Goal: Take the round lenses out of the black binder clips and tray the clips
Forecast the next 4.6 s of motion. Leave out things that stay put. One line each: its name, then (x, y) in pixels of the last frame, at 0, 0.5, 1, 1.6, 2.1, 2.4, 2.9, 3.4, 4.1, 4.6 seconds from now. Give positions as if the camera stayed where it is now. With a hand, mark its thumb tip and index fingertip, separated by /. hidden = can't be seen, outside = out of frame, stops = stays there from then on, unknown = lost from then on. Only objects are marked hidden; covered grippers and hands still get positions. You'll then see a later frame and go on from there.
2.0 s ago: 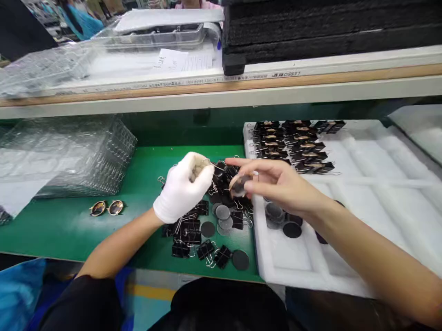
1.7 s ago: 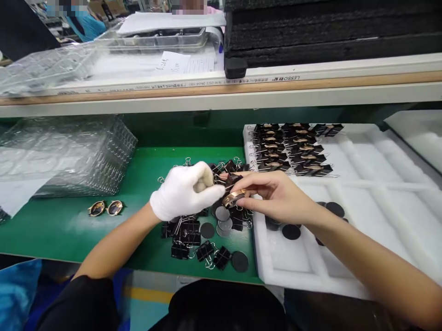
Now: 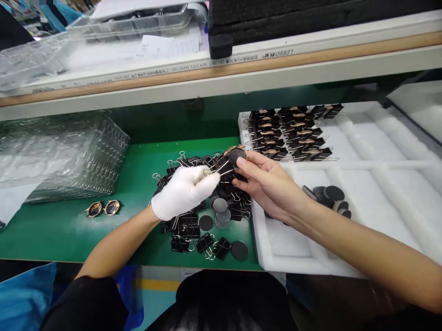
gold round case with dark discs: (235, 157) (256, 149) (247, 158) (241, 196) (238, 195) (249, 172) (250, 178) (230, 175) (278, 148) (330, 98)
black binder clip: (225, 165) (262, 164) (256, 175) hidden hidden hidden (263, 174) hidden hidden hidden
black binder clip: (204, 244) hidden hidden (226, 183) (224, 184) (229, 181) (238, 186) (223, 174) (272, 154) hidden
left hand: (234, 174)/(220, 191) (240, 254)/(227, 236) (223, 170)/(208, 186) (232, 201)/(212, 196) (237, 198)/(211, 196) (234, 188)/(214, 197) (242, 194)/(225, 205) unknown
right hand: (252, 161)/(251, 157) (272, 138)/(266, 146) (261, 156)/(254, 158) (255, 213)/(242, 202) (252, 206)/(243, 201) (262, 183)/(253, 174) (263, 190)/(254, 182) (244, 195)/(235, 166) (293, 170)/(281, 152) (365, 107)/(355, 101)

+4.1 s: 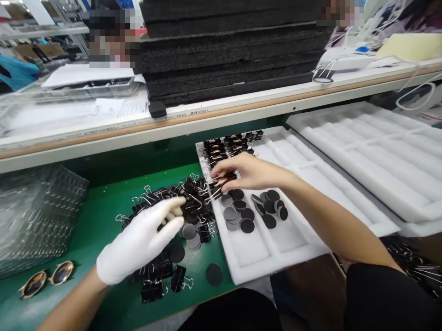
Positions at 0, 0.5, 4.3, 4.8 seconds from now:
gold round case with dark discs: (224, 177) (261, 131) hidden hidden
gold round case: (62, 273) hidden (90, 282) (93, 285)
left hand: (197, 218)/(202, 203) (187, 221)/(193, 210) (126, 259)/(112, 247) (139, 268)/(128, 266)
right hand: (239, 192)/(228, 179) (283, 136)/(276, 133) unknown

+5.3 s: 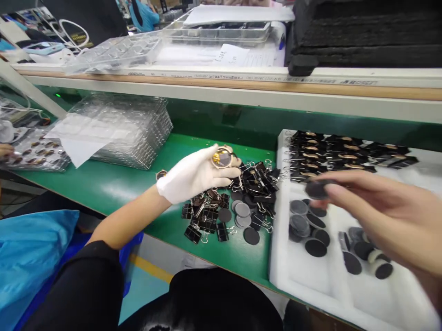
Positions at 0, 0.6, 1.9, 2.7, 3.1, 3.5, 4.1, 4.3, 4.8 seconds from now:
gold round case: (222, 158) (267, 173) (273, 163) (273, 162) (282, 158) (277, 163) (281, 163) (282, 163) (278, 165)
dark round disc: (318, 189) (270, 177) (275, 163) (275, 163) (284, 158) (279, 163) (283, 162) (284, 163) (280, 164)
left hand: (244, 150)/(249, 157) (281, 161)/(275, 178) (279, 190)/(256, 191) (273, 169)/(260, 182) (276, 202)/(254, 200) (279, 174)/(260, 185) (247, 216)/(246, 209) (241, 228)/(243, 221) (259, 239)/(257, 233)
right hand: (332, 183)/(323, 181) (292, 178)/(295, 170) (291, 166)/(290, 162) (292, 167)/(296, 165) (298, 160)/(299, 157) (296, 165)/(298, 163) (299, 165)/(298, 163) (297, 166)/(298, 163) (294, 166)/(296, 164)

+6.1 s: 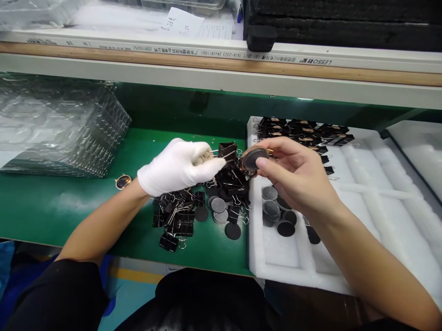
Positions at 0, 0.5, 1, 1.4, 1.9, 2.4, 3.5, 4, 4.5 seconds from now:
gold round case: (254, 160) (256, 159) (285, 142) (278, 145) (268, 151) (241, 184) (258, 175) (259, 179) (301, 159)
dark round disc: (256, 161) (256, 159) (289, 141) (282, 144) (271, 151) (243, 184) (259, 174) (260, 179) hidden
black binder clip: (228, 152) (241, 163) (289, 148) (282, 159) (273, 167) hidden hidden hidden hidden
black binder clip: hidden hidden hidden hidden hidden (228, 162) (237, 175) (245, 180) (235, 169)
left hand: (239, 164)/(219, 173) (248, 170)/(234, 183) (214, 191)/(207, 190) (213, 186)/(203, 188) (222, 169)/(211, 165) (235, 157)/(224, 165) (238, 178)/(214, 185) (249, 184)/(223, 192) (250, 163)/(246, 182)
right hand: (269, 164)/(270, 153) (270, 161)/(270, 150) (300, 128)/(296, 139) (295, 129)/(286, 145) (281, 143)/(279, 150) (247, 189)/(245, 185) (262, 185)/(261, 180) (263, 197)/(261, 192) (259, 181)/(246, 176)

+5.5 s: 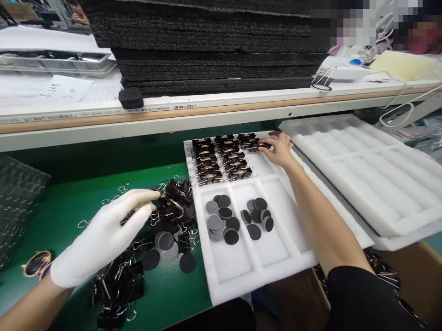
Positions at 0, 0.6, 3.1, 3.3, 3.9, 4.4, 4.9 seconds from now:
gold round case: (265, 145) (241, 166) stops
gold round case: (37, 264) (37, 264) (28, 270) (112, 248) (157, 235) (174, 197) (172, 226)
dark round disc: hidden hidden hidden (123, 265) (153, 236) (174, 196) (170, 228)
left hand: (170, 208)/(177, 198) (166, 208)/(173, 195) (75, 259)/(63, 226) (131, 253)/(125, 206) (179, 238)/(179, 197) (169, 222)/(163, 219) (160, 209)/(156, 212)

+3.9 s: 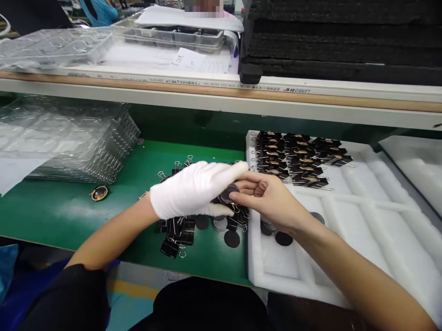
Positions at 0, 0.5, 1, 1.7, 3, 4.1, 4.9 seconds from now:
gold round case: (229, 194) (248, 167) (248, 189) (245, 197) (252, 181) (239, 196) (252, 170)
dark round disc: (231, 193) (253, 167) (249, 192) (247, 198) (252, 181) (240, 197) (253, 169)
black binder clip: hidden hidden (225, 178) (227, 186) (241, 185) (248, 183) (267, 164)
left hand: (247, 204)/(260, 169) (230, 189)/(225, 185) (235, 175)/(228, 176) (235, 183)/(235, 183) (245, 191)/(222, 198) (241, 185)/(229, 186) (245, 181)/(230, 195)
right hand: (244, 198)/(242, 180) (266, 164)/(266, 163) (261, 193)/(258, 187) (260, 202)/(260, 199) (261, 191)/(257, 178) (252, 202)/(251, 186) (265, 168)/(269, 166)

